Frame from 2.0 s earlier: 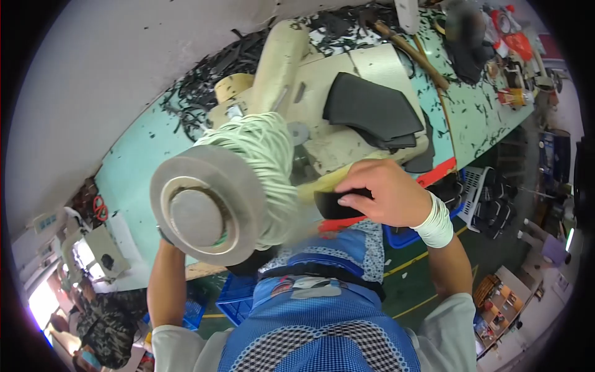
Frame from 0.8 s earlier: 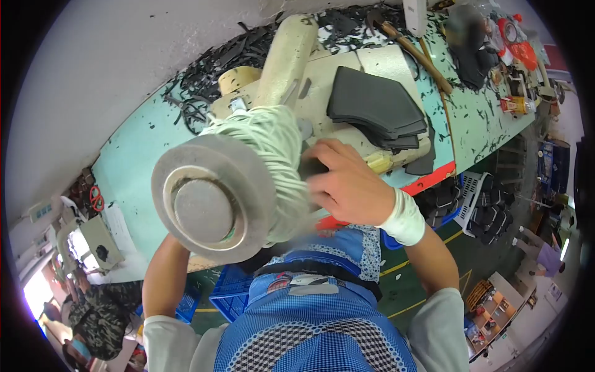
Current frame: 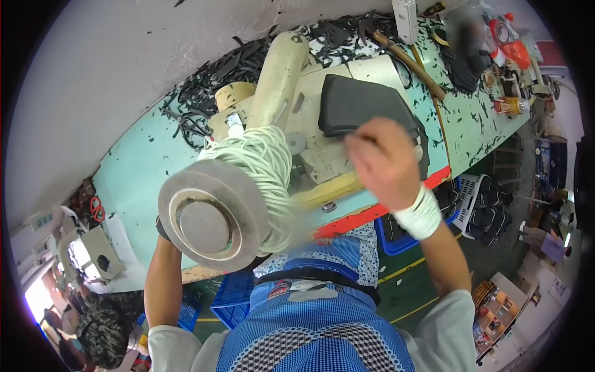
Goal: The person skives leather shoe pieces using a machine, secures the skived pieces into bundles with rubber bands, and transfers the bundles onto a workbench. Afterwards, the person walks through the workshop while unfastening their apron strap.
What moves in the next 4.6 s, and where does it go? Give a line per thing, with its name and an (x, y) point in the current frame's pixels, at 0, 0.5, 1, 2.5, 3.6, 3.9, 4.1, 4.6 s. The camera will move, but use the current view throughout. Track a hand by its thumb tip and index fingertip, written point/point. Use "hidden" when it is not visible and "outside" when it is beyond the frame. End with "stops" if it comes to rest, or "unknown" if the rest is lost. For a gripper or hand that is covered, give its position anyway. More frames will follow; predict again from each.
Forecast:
black leather piece: hidden (338, 209) (370, 108) hidden hidden hidden hidden hidden
thick stack of black leather pieces: (367, 110) (367, 110) (367, 110) (367, 110) (360, 284) (311, 247) (328, 258) (406, 250)
thin stack of black leather pieces: (422, 156) (422, 156) (422, 156) (422, 156) (422, 156) (427, 151) (399, 138) (436, 157)
right hand: (360, 152)/(355, 141) (334, 212)/(328, 206) (361, 170)/(360, 156) (377, 184)/(373, 172) (396, 276)/(395, 247) (437, 184)/(434, 178) (424, 145)/(424, 145) (451, 185)/(459, 177)

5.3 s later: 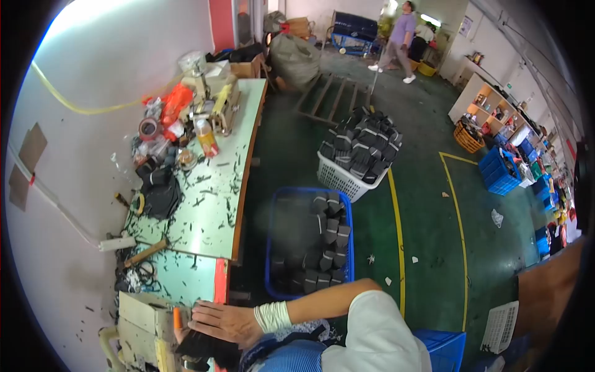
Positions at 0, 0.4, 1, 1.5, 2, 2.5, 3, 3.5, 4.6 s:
thick stack of black leather pieces: (208, 348) (226, 349) outside outside outside (302, 308) (321, 306) (297, 348) outside
white rubber band: hidden hidden hidden hidden hidden hidden hidden (347, 358) outside
left hand: (177, 324)/(196, 313) (179, 353)/(196, 327) outside outside outside (350, 344)/(340, 339) (349, 334)/(347, 329) outside outside
right hand: (234, 346)/(192, 321) (227, 364)/(223, 318) outside outside outside/(315, 341) (298, 321)/(307, 278) (314, 315)/(313, 273) (303, 362)/(293, 303) (302, 367)/(301, 366)

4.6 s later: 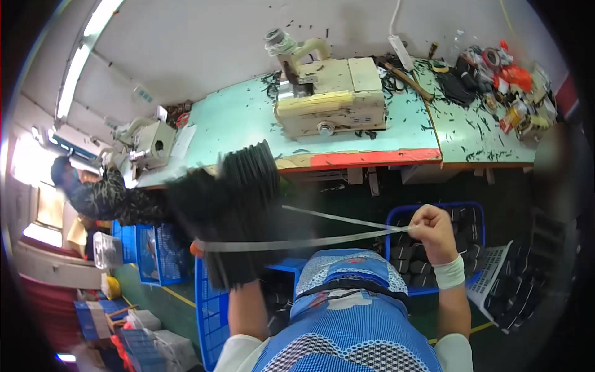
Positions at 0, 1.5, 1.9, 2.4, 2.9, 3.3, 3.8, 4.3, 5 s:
thick stack of black leather pieces: (232, 214) (303, 227) (361, 248) (323, 319) (320, 331) (357, 335) (378, 345) (363, 326) (359, 321)
white rubber band: (316, 241) (308, 249) (378, 221) (319, 317) (318, 332) (357, 337) (381, 341) (372, 320) (352, 319)
left hand: (208, 256)/(214, 253) (293, 252)/(299, 210) (361, 279)/(338, 229) (318, 325)/(318, 301) (308, 332)/(307, 315) (347, 332)/(345, 328) (373, 345)/(364, 335) (368, 342)/(356, 322) (355, 330)/(349, 309)
right hand: (408, 230)/(413, 228) (337, 190)/(352, 199) (383, 219)/(399, 234) (330, 328)/(338, 342) (320, 355)/(328, 358) (360, 356)/(365, 359) (384, 357)/(395, 360) (384, 325)/(388, 323) (367, 321)/(386, 316)

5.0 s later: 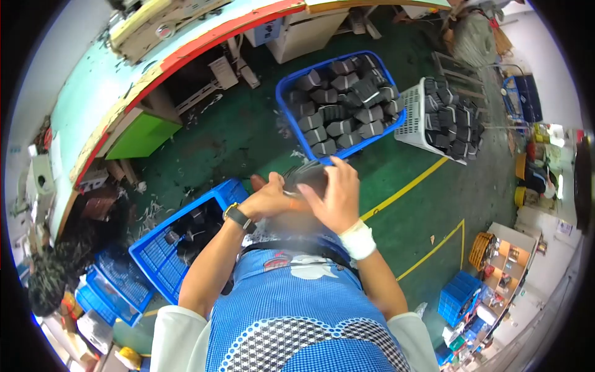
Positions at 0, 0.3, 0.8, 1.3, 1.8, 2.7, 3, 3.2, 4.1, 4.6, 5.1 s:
thick stack of black leather pieces: (303, 191) (260, 204) hidden hidden hidden hidden hidden hidden hidden hidden hidden
white rubber band: (293, 193) (261, 210) hidden hidden hidden hidden hidden hidden hidden hidden hidden
bunch of banded leather bundles: hidden hidden hidden (374, 97) (402, 114) (329, 117) (321, 118) (322, 106) hidden hidden hidden
pair of banded leather bundles: hidden hidden hidden hidden hidden hidden (347, 112) (347, 112) (347, 112) (351, 110) (340, 128)
left hand: (306, 205)/(284, 188) (258, 212)/(246, 191) (234, 189)/(244, 196) (340, 100)/(330, 98) (361, 110)/(363, 91) (321, 116)/(309, 105) (316, 108)/(307, 102) (311, 99)/(297, 87) (276, 114)/(272, 115) (345, 114)/(337, 102) (340, 116)/(328, 111)
right hand: (310, 182)/(328, 162) (302, 163)/(298, 167) (358, 180)/(358, 181) (371, 107)/(383, 95) (396, 114)/(415, 121) (339, 126)/(354, 125) (334, 126)/(334, 128) (335, 127)/(334, 128) (338, 141)/(343, 142) (353, 104)/(373, 109) (353, 123)/(360, 128)

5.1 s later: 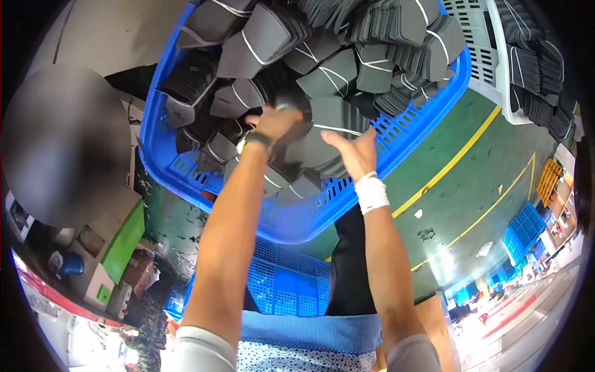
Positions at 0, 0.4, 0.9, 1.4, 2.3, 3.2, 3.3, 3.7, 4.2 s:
pair of banded leather bundles: (316, 128) (249, 287) (88, 361) hidden hidden hidden hidden hidden hidden
bunch of banded leather bundles: hidden (319, 143) (319, 143) (319, 143) (213, 206) hidden hidden hidden hidden
bunch of banded leather bundles: (276, 175) (276, 175) (276, 175) (276, 175) (276, 175) (276, 175) (276, 175) (276, 175) (262, 169)
left hand: (298, 118)/(273, 105) (206, 327)/(191, 254) outside (188, 300)/(183, 281) (230, 234)/(217, 165) unknown
right hand: (330, 139)/(359, 124) (275, 317)/(269, 262) unknown

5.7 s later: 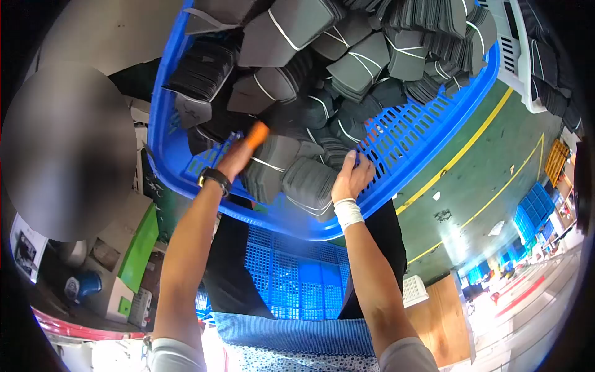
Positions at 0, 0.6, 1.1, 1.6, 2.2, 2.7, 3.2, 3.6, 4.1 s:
bunch of banded leather bundles: (296, 174) (297, 168) (281, 314) outside hidden hidden hidden hidden hidden
banded black leather bundle: (200, 82) (200, 82) (200, 82) (200, 82) (200, 82) (200, 82) (200, 82) (216, 74) (248, 83)
banded black leather bundle: (359, 67) (359, 67) (359, 67) (359, 67) (359, 67) (359, 67) (359, 67) (333, 35) (319, 134)
left hand: (260, 132)/(253, 135) (268, 117)/(275, 127) (201, 261)/(241, 256) (177, 370)/(183, 362) outside/(117, 364) (166, 364)/(162, 352) (204, 178)/(168, 158) (232, 88)/(190, 82) (201, 44)/(208, 34)
right hand: (346, 153)/(356, 153) (352, 163)/(333, 156) (363, 292)/(348, 262) (178, 370)/(175, 358) outside (269, 366)/(286, 357) (282, 195)/(278, 161) (295, 35)/(259, 6) (351, 131)/(327, 123)

